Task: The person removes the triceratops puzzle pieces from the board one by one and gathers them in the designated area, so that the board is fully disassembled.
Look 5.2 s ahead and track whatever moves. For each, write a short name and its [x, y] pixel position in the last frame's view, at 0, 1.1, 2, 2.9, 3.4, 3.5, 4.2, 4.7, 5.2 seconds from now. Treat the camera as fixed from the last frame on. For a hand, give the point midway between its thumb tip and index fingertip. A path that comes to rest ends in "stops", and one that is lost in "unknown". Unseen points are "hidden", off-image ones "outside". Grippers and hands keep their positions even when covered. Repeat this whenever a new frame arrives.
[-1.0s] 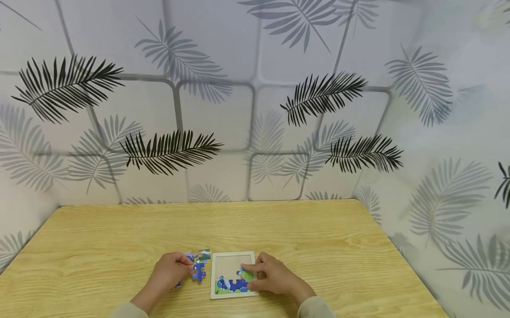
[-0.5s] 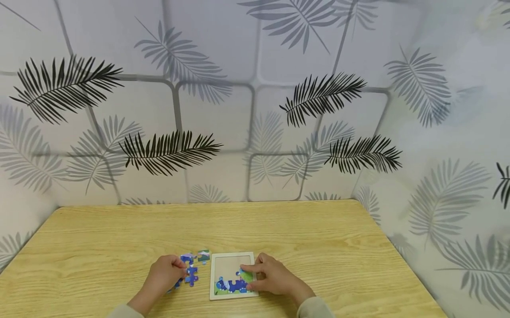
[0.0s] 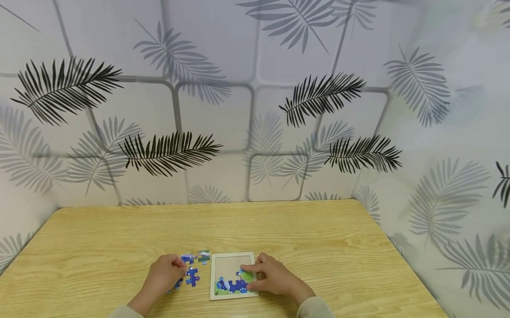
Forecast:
green and light blue puzzle piece: [245, 276] [245, 276] [245, 276] [246, 272] [246, 272] [246, 272] [246, 273] [246, 272] [258, 257]
left hand: [193, 262] [226, 264] [231, 266] [234, 266] [229, 266] stops

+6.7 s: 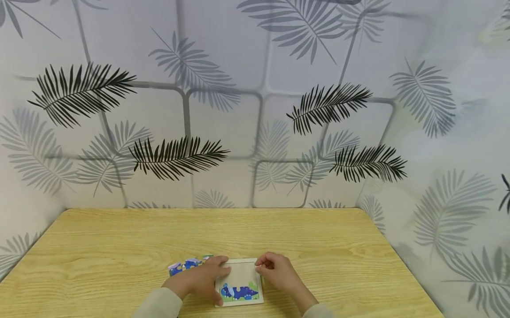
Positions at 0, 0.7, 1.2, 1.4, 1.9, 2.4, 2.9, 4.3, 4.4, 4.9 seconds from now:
triceratops head corner puzzle piece: [226, 292] [226, 292] [228, 292] [228, 292] [227, 292] [227, 291] [230, 286] [287, 261] stops
right hand: [257, 259] [234, 279] [232, 282] [232, 282] [231, 276] [232, 276] [236, 271] [288, 250] stops

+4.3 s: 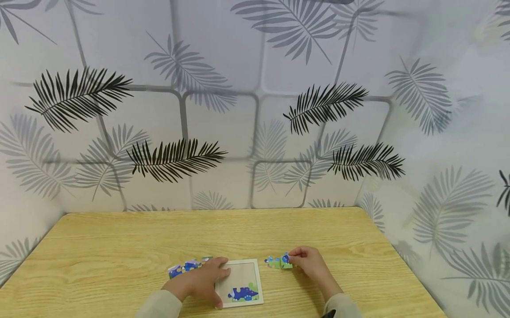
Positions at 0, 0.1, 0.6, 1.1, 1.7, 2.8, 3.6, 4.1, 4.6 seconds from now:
right hand: [288, 250] [289, 250] [291, 250] [291, 250] [279, 252] [245, 278] [246, 283] [246, 282] [245, 279]

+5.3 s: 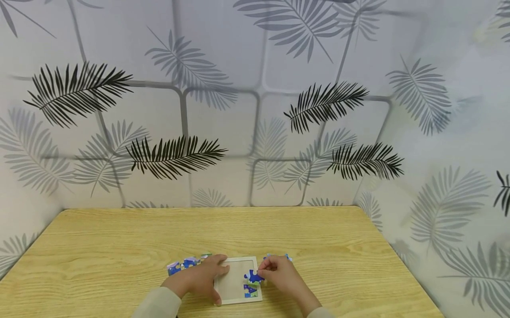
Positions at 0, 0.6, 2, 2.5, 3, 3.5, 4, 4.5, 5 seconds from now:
blue triceratops body puzzle piece: [253, 278] [272, 275] [268, 277] hidden hidden hidden hidden hidden hidden
right hand: [259, 263] [274, 261] [267, 262] [256, 273] [252, 276] [252, 277] [252, 274] [253, 271] unknown

